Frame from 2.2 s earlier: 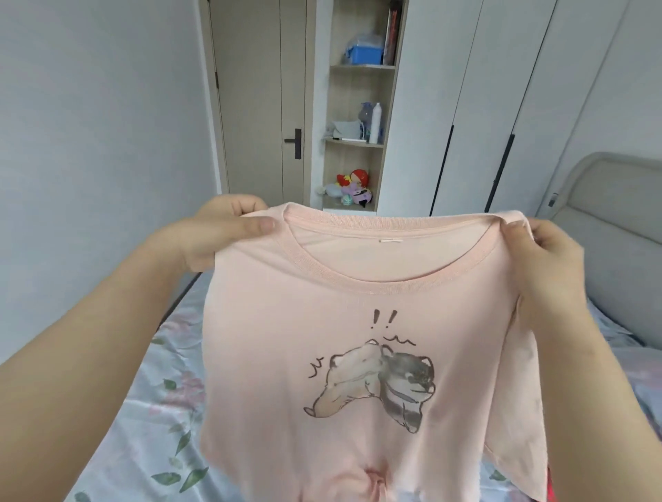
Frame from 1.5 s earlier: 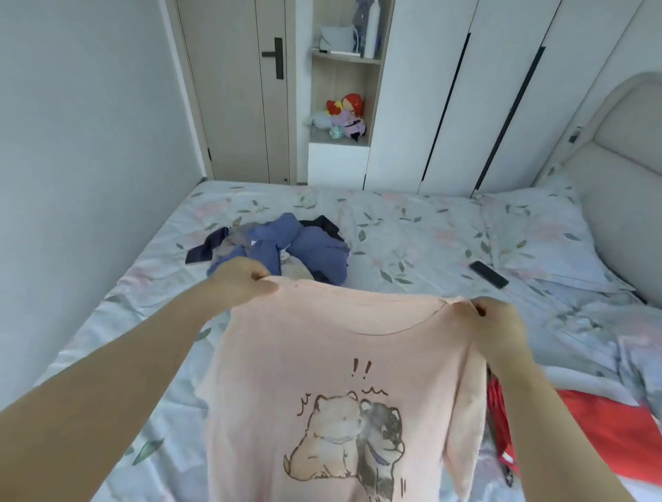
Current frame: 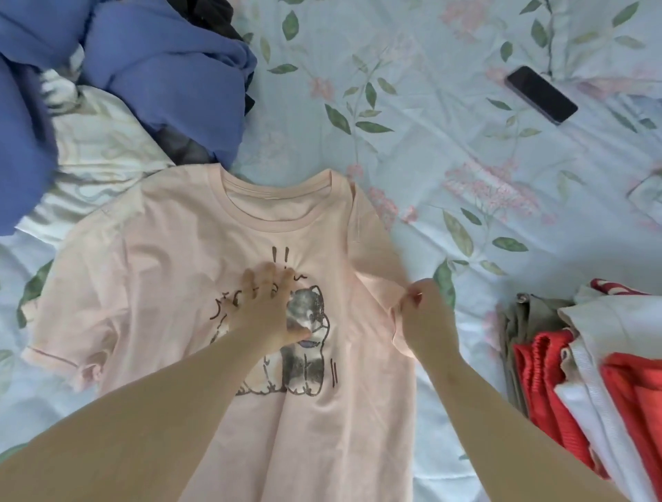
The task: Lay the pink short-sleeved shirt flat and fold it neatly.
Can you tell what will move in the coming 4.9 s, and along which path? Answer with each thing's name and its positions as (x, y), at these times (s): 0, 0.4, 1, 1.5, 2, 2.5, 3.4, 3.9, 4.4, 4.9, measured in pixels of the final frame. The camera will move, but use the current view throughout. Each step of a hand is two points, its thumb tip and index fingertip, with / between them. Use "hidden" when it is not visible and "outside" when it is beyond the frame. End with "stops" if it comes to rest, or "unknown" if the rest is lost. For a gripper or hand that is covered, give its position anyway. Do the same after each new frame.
pink T-shirt with puppy print: (264, 398) (268, 383) (272, 391) (292, 366) (224, 392) (234, 396) (258, 375) (275, 383) (280, 393) (273, 396)
left hand: (310, 330)/(288, 265) (305, 333)/(287, 265) (304, 330)/(286, 267) (58, 334)/(18, 328) (8, 296)/(13, 294) (38, 316)/(35, 314) (193, 305)/(170, 256) (306, 318)/(287, 275) (300, 317)/(286, 278) (292, 316)/(284, 279)
right hand: (408, 297)/(403, 295) (461, 279)/(496, 295) (439, 322)/(450, 284) (203, 333)/(196, 307) (200, 337)/(197, 304) (203, 342)/(200, 303) (274, 307)/(270, 283) unknown

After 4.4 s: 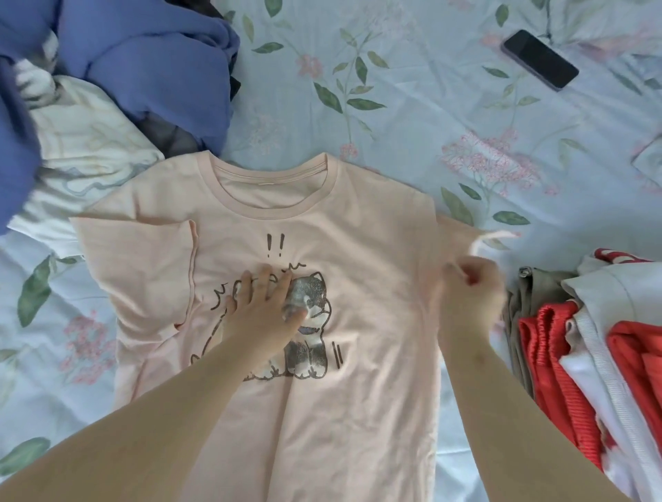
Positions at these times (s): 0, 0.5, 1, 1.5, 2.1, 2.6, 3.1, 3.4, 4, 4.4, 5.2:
pink T-shirt with puppy print: (284, 378) (278, 381) (287, 420) (267, 425) (277, 431) (276, 453) outside (257, 464) (256, 442) (276, 414) (239, 424)
left hand: (301, 302)/(285, 264) (293, 302)/(283, 265) (299, 376)/(286, 326) outside/(286, 498) outside outside outside outside (105, 437)/(97, 448) (116, 342)/(115, 344) (125, 417)/(130, 390)
right hand: (449, 274)/(444, 264) (390, 298)/(414, 278) (409, 338)/(425, 347) outside outside outside outside outside (272, 415)/(272, 367) (239, 307)/(232, 293) (146, 279)/(148, 271)

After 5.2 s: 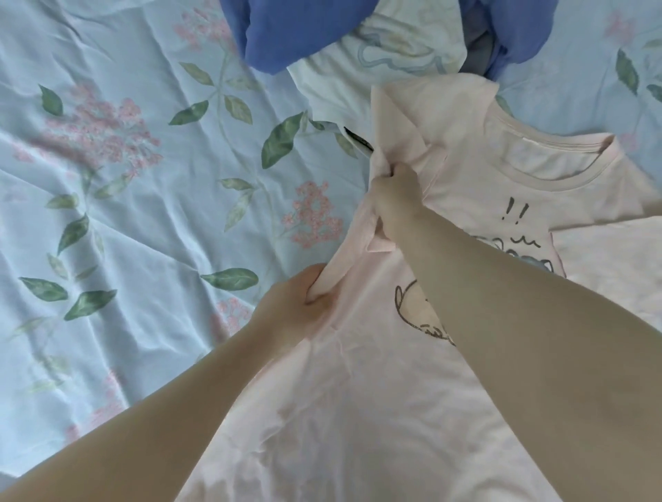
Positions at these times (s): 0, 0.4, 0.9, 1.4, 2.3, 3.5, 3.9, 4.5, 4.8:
pink T-shirt with puppy print: (434, 352) (538, 386) (546, 366) (525, 416) (564, 458) outside outside (539, 457) (548, 467)
left hand: (333, 292)/(344, 271) (530, 358)/(563, 321) (598, 438)/(582, 391) (454, 452)/(433, 435) outside outside outside outside outside
right hand: (382, 177)/(377, 170) (548, 203)/(538, 187) (656, 316)/(655, 299) (561, 452)/(569, 452) outside outside outside outside outside

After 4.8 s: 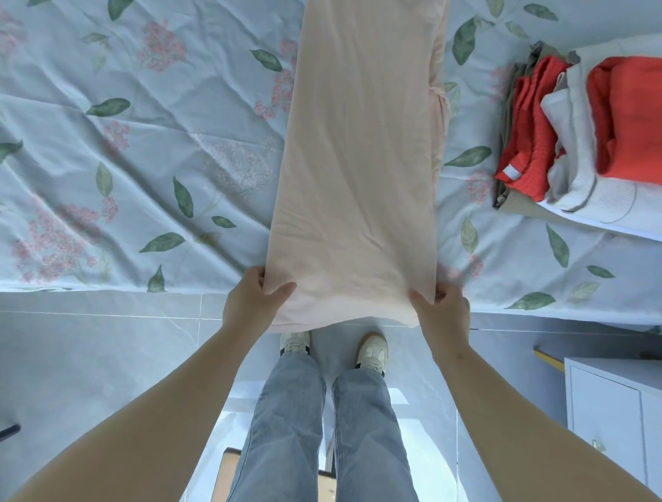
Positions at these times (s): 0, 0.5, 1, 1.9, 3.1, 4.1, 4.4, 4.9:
pink T-shirt with puppy print: (360, 155) (366, 153) (383, 259) (385, 93) (375, 89) (372, 103) (381, 9) (395, 48)
left hand: (291, 280)/(275, 277) (265, 252)/(263, 253) (259, 361)/(258, 359) (287, 71)/(282, 67) (317, 133)/(311, 137) (314, 89)/(309, 100) outside outside/(269, 10)
right hand: (411, 292)/(426, 291) (438, 280)/(443, 284) (465, 415)/(457, 412) (493, 106)/(505, 91) (426, 132)/(430, 143) (429, 102)/(427, 104) (486, 5)/(474, 20) (499, 6)/(502, 20)

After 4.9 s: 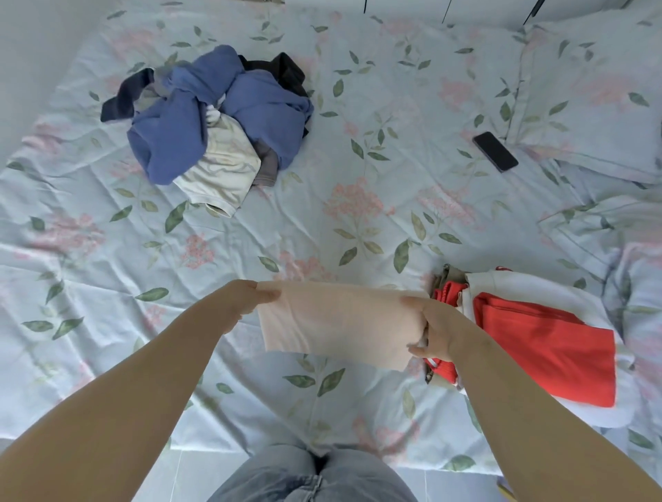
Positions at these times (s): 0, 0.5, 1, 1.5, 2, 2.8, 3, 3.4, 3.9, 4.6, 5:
pink T-shirt with puppy print: (341, 321) (348, 275) (337, 322) (338, 320) (336, 320) (418, 331) (509, 346) (616, 364) (585, 352) (565, 342) (565, 346)
left hand: (281, 291)/(273, 292) (275, 303)/(276, 302) (276, 330)/(269, 329) (288, 294)/(285, 299) (300, 303)/(278, 301) (351, 269)/(349, 279) (421, 278)/(418, 289) (502, 319)/(500, 325) (548, 343)/(544, 313) (526, 326)/(484, 291) (484, 313)/(473, 278)
right hand: (396, 304)/(400, 306) (399, 300)/(394, 301) (387, 342)/(390, 344) (381, 329)/(384, 326) (367, 321)/(394, 326) (474, 327)/(481, 322) (558, 338)/(566, 337) (660, 360)/(661, 348) (562, 345)/(569, 319) (577, 336)/(582, 321) (547, 317)/(556, 291)

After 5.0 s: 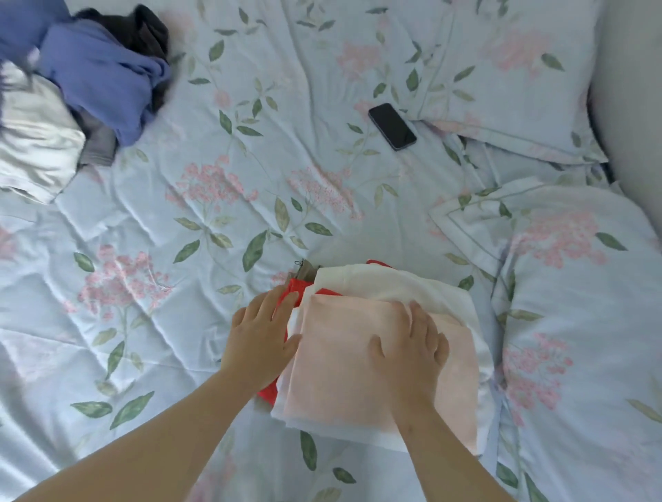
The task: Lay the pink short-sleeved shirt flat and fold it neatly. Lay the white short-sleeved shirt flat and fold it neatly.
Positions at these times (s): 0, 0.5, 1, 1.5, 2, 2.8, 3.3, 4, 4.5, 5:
white T-shirt with gray lettering: (36, 135) (36, 135) (36, 135) (36, 135) (36, 135) (60, 147) outside outside hidden outside
left hand: (300, 327)/(293, 283) (15, 288)/(11, 222) outside outside outside (20, 206)/(28, 180) outside unknown
right hand: (376, 333)/(394, 299) (100, 290)/(131, 244) outside outside outside (56, 194)/(58, 195) outside unknown

